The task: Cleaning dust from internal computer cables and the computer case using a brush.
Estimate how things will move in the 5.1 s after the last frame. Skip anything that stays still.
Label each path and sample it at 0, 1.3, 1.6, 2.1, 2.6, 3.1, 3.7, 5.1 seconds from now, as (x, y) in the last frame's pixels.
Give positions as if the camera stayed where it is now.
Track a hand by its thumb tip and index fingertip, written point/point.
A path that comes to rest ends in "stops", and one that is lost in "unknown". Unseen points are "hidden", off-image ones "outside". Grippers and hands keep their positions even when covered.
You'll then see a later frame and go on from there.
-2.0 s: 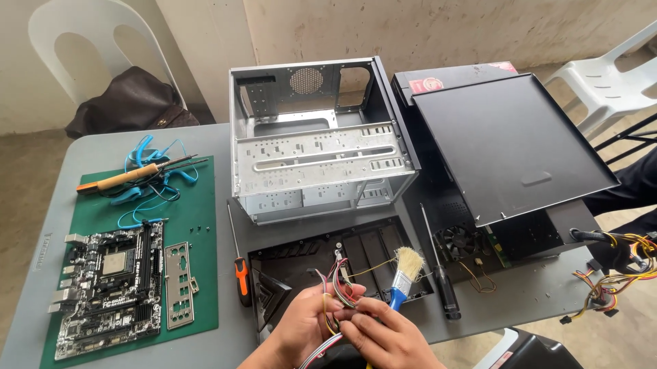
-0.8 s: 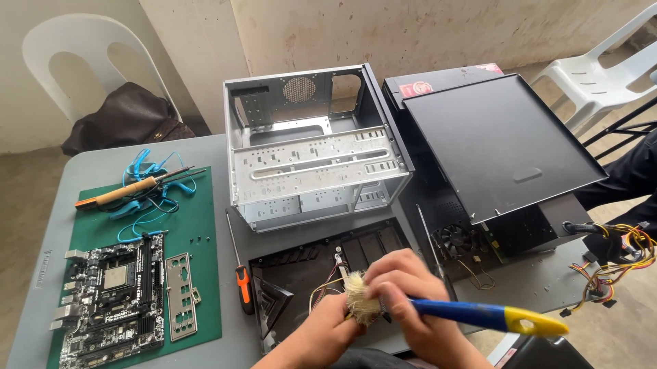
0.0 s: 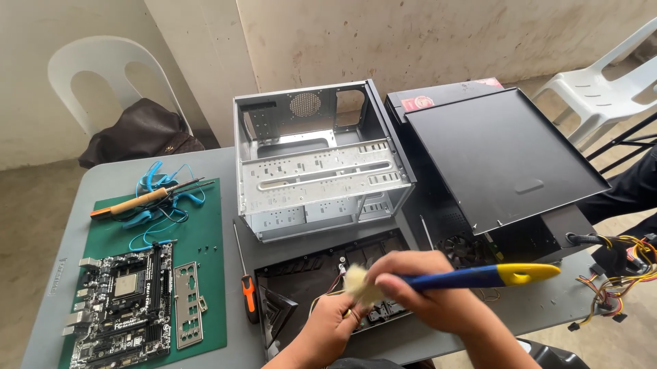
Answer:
blue and yellow paintbrush: (452, 280) (424, 246) (445, 241) (451, 276) (426, 287) (393, 329) (441, 308) (443, 305)
bundle of multicolored front panel cables: (339, 304) (330, 304) (340, 299) (337, 296) (328, 297) (335, 298) (341, 309) (340, 317)
left hand: (370, 306)/(360, 322) (370, 305)/(355, 319) (366, 301)/(369, 265) (342, 272)/(366, 273) (334, 268)/(336, 242) (340, 276)/(340, 246) (337, 282)/(330, 250) (344, 286)/(353, 273)
right hand: (379, 279)/(370, 284) (370, 254)/(365, 275) (389, 237)/(378, 251) (384, 251)/(380, 255) (383, 264)/(379, 228) (337, 317)/(350, 291) (373, 298)/(390, 269) (376, 313)/(386, 284)

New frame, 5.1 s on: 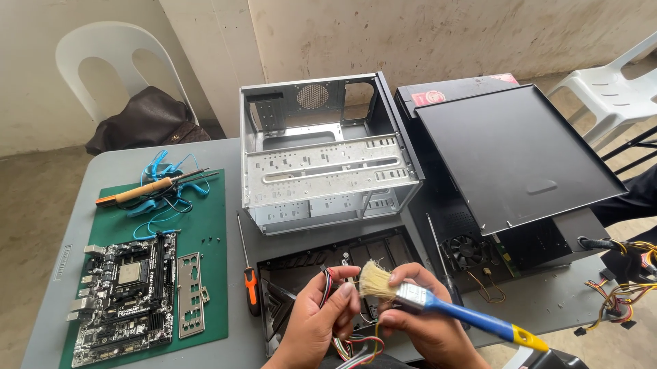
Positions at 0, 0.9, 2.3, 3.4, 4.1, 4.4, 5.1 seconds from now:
blue and yellow paintbrush: (452, 311) (454, 320) (365, 304) (428, 302) (431, 283) (416, 278) (419, 259)
bundle of multicolored front panel cables: (344, 318) (352, 323) (336, 305) (342, 324) (344, 311) (339, 305) (342, 303)
left hand: (349, 286)/(359, 273) (364, 303)/(367, 278) (367, 316)/(361, 270) (374, 312)/(376, 309) (360, 294)/(368, 277) (356, 289)/(364, 271) (360, 292)/(364, 263)
right hand: (382, 316)/(392, 285) (392, 298)/(389, 277) (342, 315)/(351, 316) (355, 313)/(363, 314) (376, 298)/(359, 287) (378, 279)/(373, 276) (378, 268)/(370, 265)

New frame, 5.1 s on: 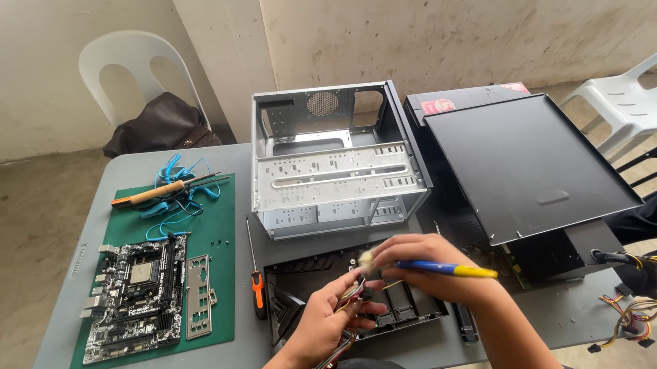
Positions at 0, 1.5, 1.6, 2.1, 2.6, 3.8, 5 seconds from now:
blue and yellow paintbrush: (426, 266) (423, 334) (393, 351) (392, 328) (354, 355) (399, 267) (419, 321)
bundle of multicolored front panel cables: (348, 307) (328, 330) (326, 341) (321, 347) (318, 359) (306, 335) (321, 339)
left hand: (366, 298)/(371, 268) (323, 264)/(353, 269) (339, 273)/(360, 292) (338, 277)/(330, 301) (324, 272)/(325, 298) (290, 276)/(284, 310) (312, 282)/(303, 315)
right hand: (384, 274)/(377, 271) (353, 334)/(354, 323) (346, 342)/(339, 331) (354, 309)/(346, 310) (319, 348)/(319, 355) (364, 269)/(366, 270) (347, 317)/(357, 309)

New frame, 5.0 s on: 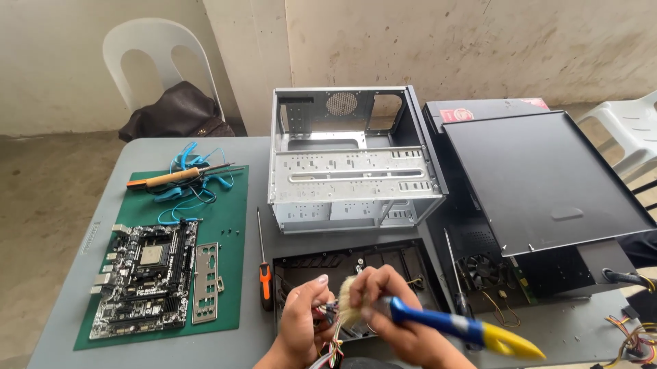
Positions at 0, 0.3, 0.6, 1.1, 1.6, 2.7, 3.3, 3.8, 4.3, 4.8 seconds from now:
blue and yellow paintbrush: (436, 321) (432, 322) (409, 325) (441, 320) (404, 326) (436, 280) (458, 309) (440, 307) (424, 167) (535, 223)
bundle of multicolored front panel cables: (331, 333) (336, 331) (338, 333) (337, 333) (333, 331) (335, 323) (334, 268) (371, 284) (285, 258) (295, 310)
black plastic case front panel: (359, 287) (359, 287) (359, 287) (359, 287) (359, 287) (359, 287) (359, 287) (386, 320) (358, 249) (341, 234)
left hand: (325, 276)/(313, 308) (326, 279)/(312, 309) (330, 280)/(317, 310) (316, 283)/(306, 310) (334, 269)/(332, 285) (327, 254)/(322, 283) (364, 244)/(346, 218) (398, 151)/(378, 143) (401, 181)/(383, 144) (239, 210)/(247, 204)
right hand: (364, 311)/(374, 304) (381, 309)/(377, 312) (380, 303)/(366, 311) (377, 305)/(378, 308) (352, 294)/(354, 278) (373, 265)/(373, 271) (451, 320)/(446, 346) (421, 315)/(429, 319) (423, 190)/(420, 177) (482, 216)/(463, 218)

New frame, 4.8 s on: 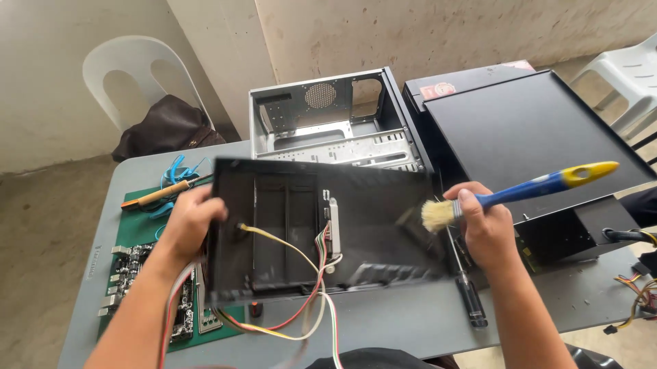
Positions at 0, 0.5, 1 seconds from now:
blue and yellow paintbrush: (518, 192) (458, 250) (416, 289)
bundle of multicolored front panel cables: (293, 307) (333, 328) (332, 334)
black plastic case front panel: (326, 228) (328, 291) (322, 298)
left hand: (224, 217)/(233, 210) (235, 336)/(228, 329) (232, 340)/(226, 333)
right hand: (465, 191)/(447, 196) (437, 239)/(444, 247) (377, 295)/(371, 300)

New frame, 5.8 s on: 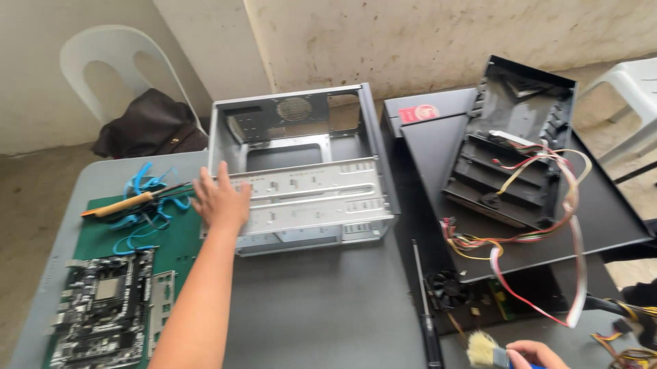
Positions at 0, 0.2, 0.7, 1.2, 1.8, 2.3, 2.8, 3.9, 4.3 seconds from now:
blue and yellow paintbrush: hidden (502, 313) (329, 232) (252, 251) (282, 232) (397, 207) (438, 239) (461, 316) (331, 251)
open metal computer case: (300, 172) (295, 179) (288, 210) (283, 216) (283, 216) (283, 216) (304, 210) (325, 234) (278, 249)
left hand: (245, 181)/(227, 165) (247, 193)/(233, 182) (216, 235)/(202, 208) (215, 237)/(212, 218) (213, 237)/(211, 218) (216, 237)/(211, 220) (230, 197)/(225, 203) (209, 311)/(208, 300) (134, 272)/(134, 225)

